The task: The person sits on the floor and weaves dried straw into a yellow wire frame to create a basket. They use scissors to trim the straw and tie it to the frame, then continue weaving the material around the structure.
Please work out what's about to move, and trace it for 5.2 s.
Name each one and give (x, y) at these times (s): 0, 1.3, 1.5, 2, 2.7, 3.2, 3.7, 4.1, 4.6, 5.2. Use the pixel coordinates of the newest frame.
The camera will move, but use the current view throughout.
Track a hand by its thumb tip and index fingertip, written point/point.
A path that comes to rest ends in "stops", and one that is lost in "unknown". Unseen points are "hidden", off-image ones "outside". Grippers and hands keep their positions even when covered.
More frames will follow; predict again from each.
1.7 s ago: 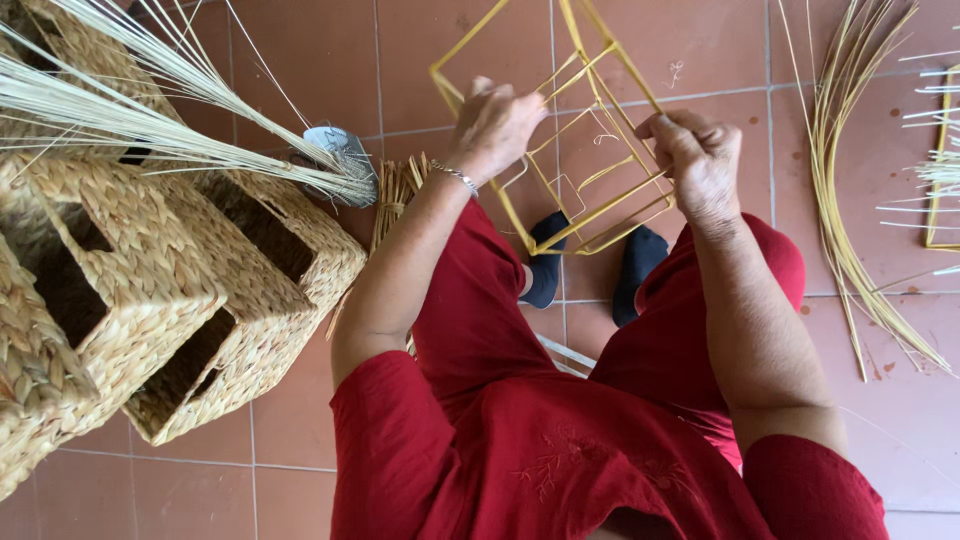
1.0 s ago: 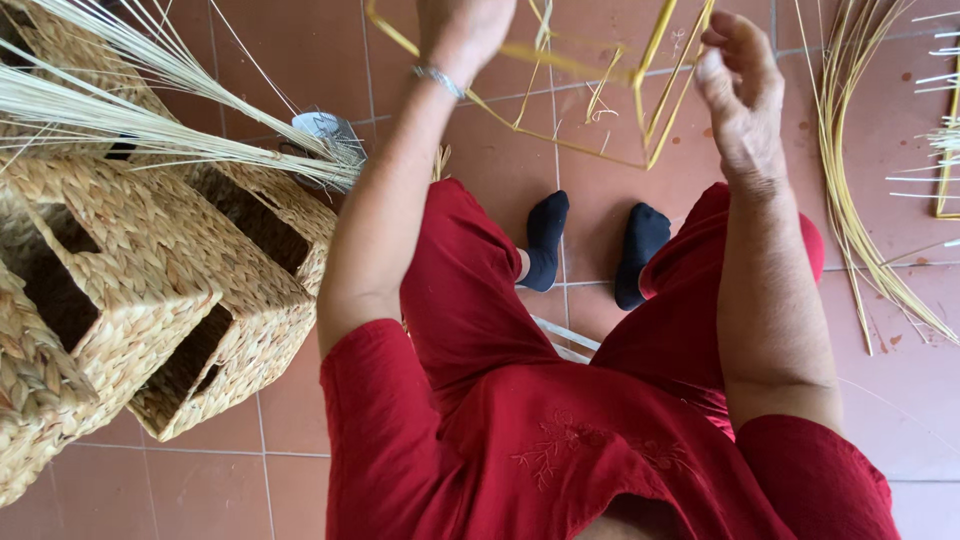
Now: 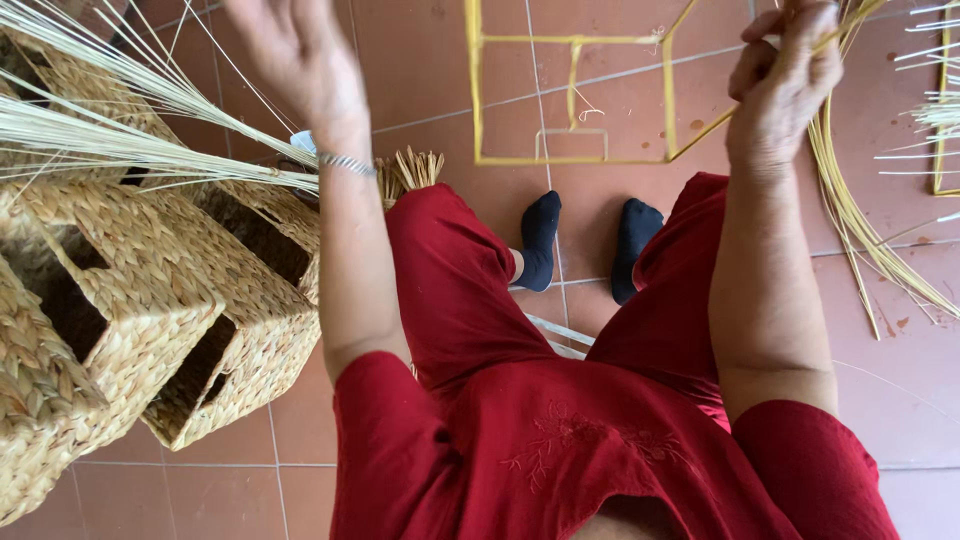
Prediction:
yellow wire basket frame: (615, 75) (602, 54) (609, 48) (611, 32) (572, 59) (535, 50) (526, 21) (570, 37) (500, 80) (543, 67)
left hand: outside (497, 28)/outside (507, 8)/outside (599, 50)/(610, 16) (580, 11)/(581, 23) outside outside (538, 26)/(534, 11) (579, 28)/(596, 20) (554, 5)/outside
right hand: (824, 21)/(770, 22) (686, 51)/(664, 56) (661, 61)/(646, 70) (644, 61)/(639, 84) (650, 60)/(634, 81) (699, 24)/(673, 44) (629, 103)/(616, 105) (634, 92)/(614, 113) (588, 116)/(573, 133) (577, 127)/(568, 146)

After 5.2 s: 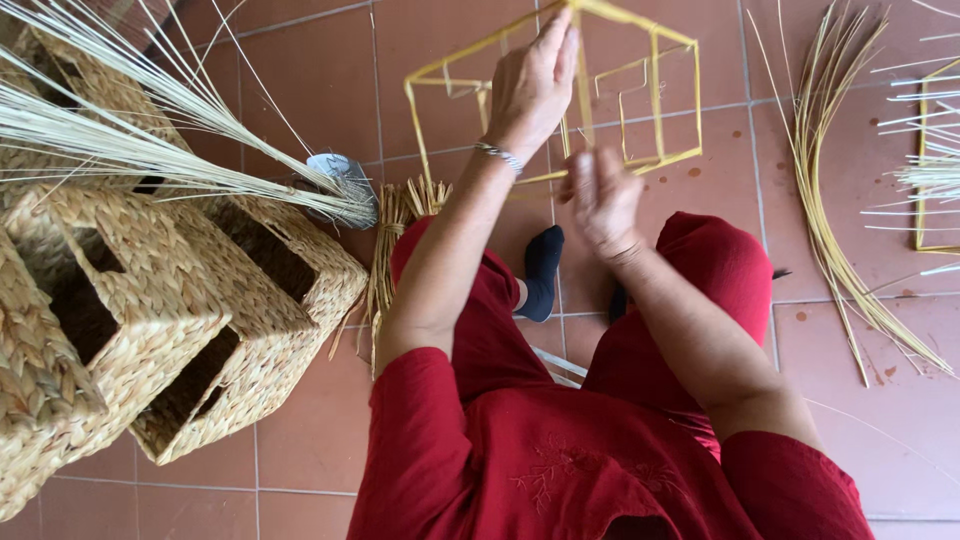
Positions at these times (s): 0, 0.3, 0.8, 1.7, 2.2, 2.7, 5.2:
yellow wire basket frame: (558, 93) (596, 106) (588, 102) (605, 124) (639, 111) (640, 110) (626, 141)
left hand: (571, 39)/(568, 8) (515, 69)/(519, 53) (571, 134)/(562, 143) (594, 72)/(580, 78) (503, 79)/(495, 48) (538, 38)/(553, 22) (429, 55)/(372, 15)
right hand: (587, 150)/(577, 167) (707, 95)/(676, 113) (699, 104)/(672, 119) (754, 84)/(720, 99) (839, 78)/(809, 81) (819, 84)/(789, 94) (859, 149)/(814, 189)

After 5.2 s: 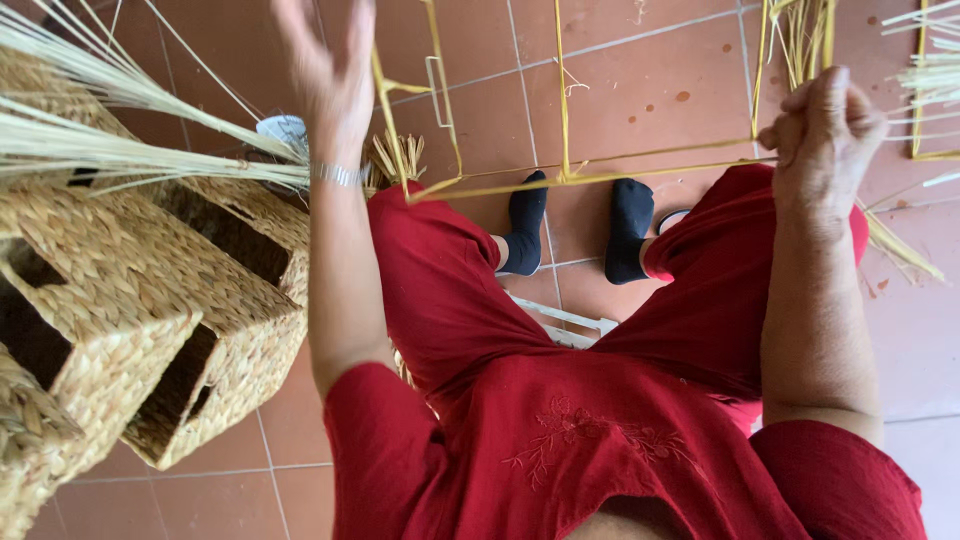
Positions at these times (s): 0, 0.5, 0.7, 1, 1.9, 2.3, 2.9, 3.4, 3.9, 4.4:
yellow wire basket frame: (593, 90) (615, 38) (647, 16) (642, 40) (614, 85) (600, 44) outside outside outside (583, 4)
small curled straw scrap: (574, 84) (574, 84) (574, 84) (574, 84) (574, 84) (574, 84) (574, 84) (598, 44) hidden hidden
left hand: (355, 20)/outside (411, 86)/(443, 96) (450, 75)/(471, 81) (431, 73)/(446, 68) (412, 145)/(436, 145) (424, 64)/(445, 75) (353, 8)/(372, 6) (336, 16)/(357, 7) (348, 71)/(364, 61) (418, 118)/(435, 107)
right hand: (845, 72)/(797, 122) (917, 63)/(857, 90) outside/(901, 52) (905, 67)/(887, 50) (818, 124)/(804, 116) (809, 8)/(788, 5) (731, 18)/(709, 18) (620, 81)/(608, 59) outside outside/(793, 2)

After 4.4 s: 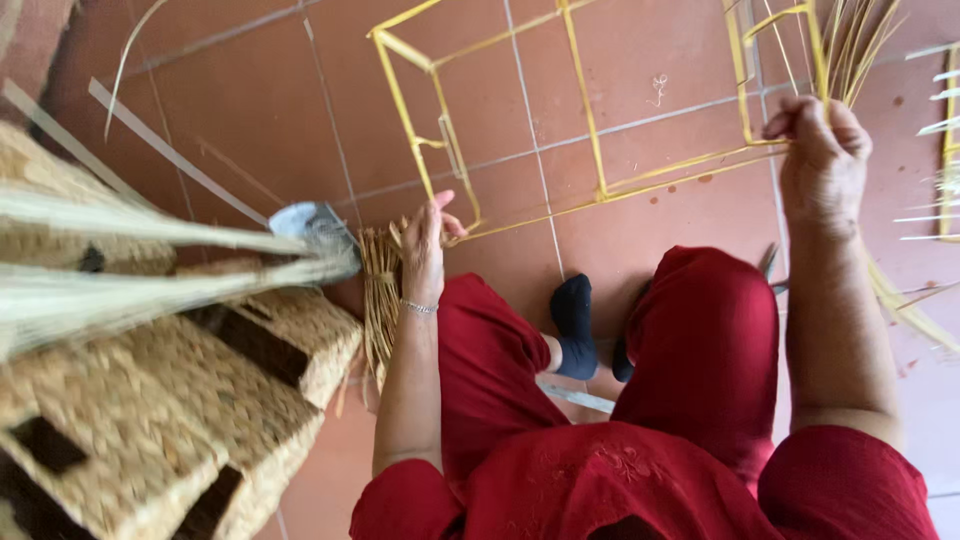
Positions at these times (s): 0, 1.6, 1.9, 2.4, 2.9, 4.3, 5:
yellow wire basket frame: (593, 105) (611, 109) (618, 106) (634, 111) (628, 106) (625, 120) (625, 120)
tied bundle of pale straw strips: (150, 297) (150, 297) (150, 297) (202, 271) (219, 267) (233, 272) (244, 282)
left hand: (428, 202)/(445, 190) (446, 147)/(443, 154) (370, 188)/(364, 188) (244, 209)/(227, 224) (282, 201)/(223, 242) (303, 216)/(309, 229) (319, 228)/(324, 231)

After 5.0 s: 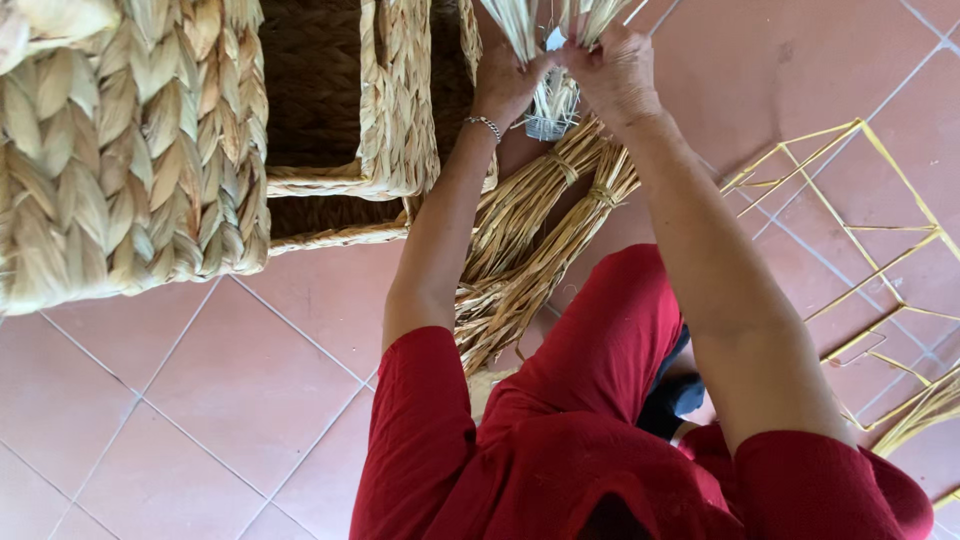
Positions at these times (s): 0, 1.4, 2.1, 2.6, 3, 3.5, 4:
tied bundle of pale straw strips: (522, 42) hidden (779, 39) outside outside outside outside
right hand: (565, 52)/(571, 36) (568, 69)/(567, 73) (753, 160)/(664, 135) (876, 346)/(867, 340) outside outside outside

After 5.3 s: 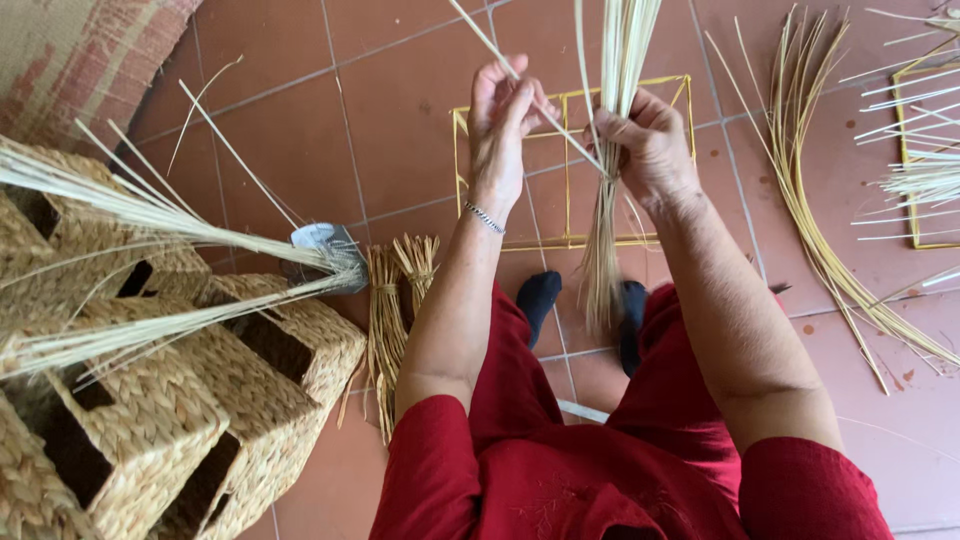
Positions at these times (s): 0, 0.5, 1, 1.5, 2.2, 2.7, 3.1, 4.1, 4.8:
tied bundle of pale straw strips: (615, 127) (600, 115) (598, 132) (596, 132) stops
left hand: (527, 82)/(525, 59) (535, 90)/(534, 81) (535, 93)/(530, 80) (543, 96)/(542, 88) (546, 98)/(545, 93) (534, 94)/(543, 76) (536, 96)/(538, 86) (545, 102)/(546, 93) (559, 108)/(555, 92)
right hand: (604, 106)/(604, 101) (579, 126)/(591, 114) (587, 125)/(587, 110) (576, 134)/(579, 112) (572, 133)/(579, 116) (577, 125)/(578, 117) (578, 117)/(569, 116) (577, 127)/(582, 105) (578, 125)/(587, 105)

